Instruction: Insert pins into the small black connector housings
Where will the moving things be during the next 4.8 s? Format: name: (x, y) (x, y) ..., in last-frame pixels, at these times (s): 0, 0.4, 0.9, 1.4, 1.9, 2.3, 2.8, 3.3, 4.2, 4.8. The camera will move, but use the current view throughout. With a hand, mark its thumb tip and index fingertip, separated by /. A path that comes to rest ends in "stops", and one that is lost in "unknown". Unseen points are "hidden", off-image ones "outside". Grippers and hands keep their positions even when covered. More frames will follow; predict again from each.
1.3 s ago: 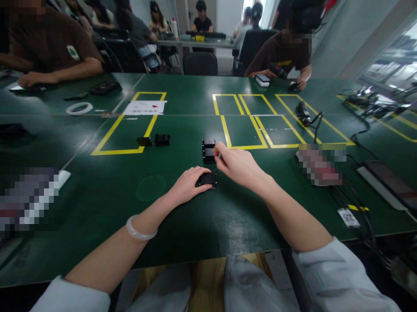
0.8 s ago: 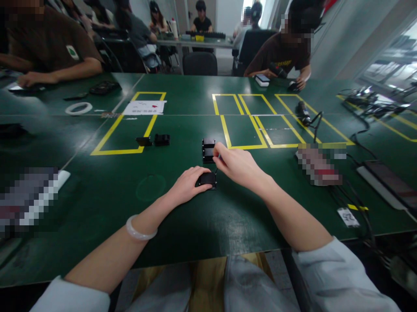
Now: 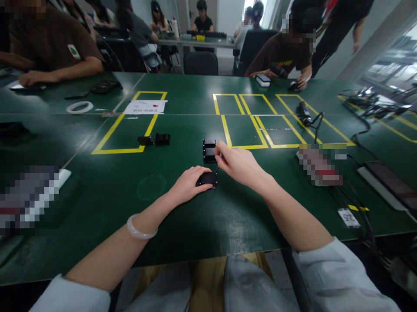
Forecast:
thin screwdriver: (218, 160) (218, 160) (218, 161) (212, 166) (204, 174) stops
right hand: (217, 157)/(216, 155) (216, 157)/(216, 155) (217, 156)/(216, 154) (213, 157)/(212, 159) (206, 165)/(205, 166) (206, 165)/(205, 165) (206, 163)/(206, 163) (201, 163)/(202, 163) (206, 166)/(205, 165) (205, 163)/(204, 164)

